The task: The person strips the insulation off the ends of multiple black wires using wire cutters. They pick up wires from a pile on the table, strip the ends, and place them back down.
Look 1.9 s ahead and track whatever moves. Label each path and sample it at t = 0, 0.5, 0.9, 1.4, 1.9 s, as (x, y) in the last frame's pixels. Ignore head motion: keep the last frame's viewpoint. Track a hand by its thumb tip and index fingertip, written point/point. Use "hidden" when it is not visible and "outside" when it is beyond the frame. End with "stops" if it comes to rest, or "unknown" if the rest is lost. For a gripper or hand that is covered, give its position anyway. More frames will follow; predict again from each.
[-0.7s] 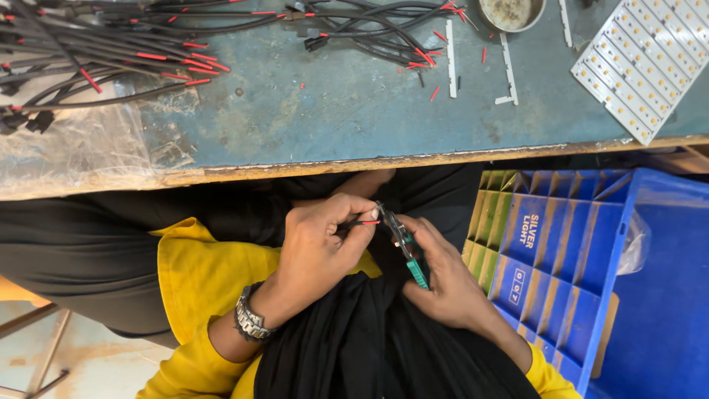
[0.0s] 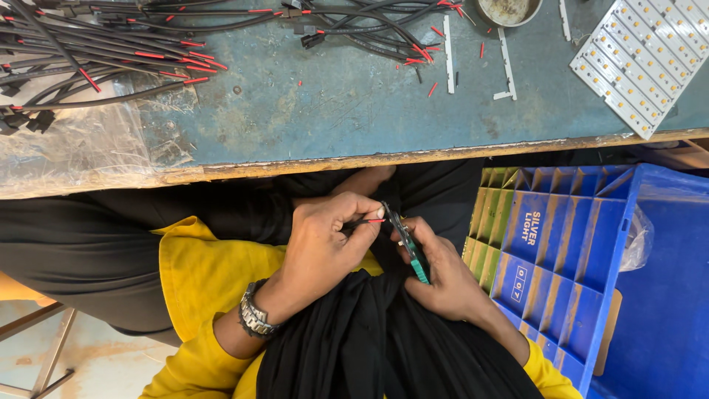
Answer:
green-handled wire cutters: (405, 242) (415, 249) (637, 237) (461, 231) (475, 236)
black wire with red tip: (354, 223) (368, 241) (323, 254) (370, 201) (377, 203)
left hand: (373, 219)/(375, 209) (387, 232)/(390, 222) (354, 223)/(355, 220) (366, 199)/(375, 193) (384, 208)/(380, 205)
right hand: (413, 280)/(399, 239) (418, 293)/(408, 242) (563, 266)/(584, 217) (454, 286)/(430, 207) (438, 269)/(441, 217)

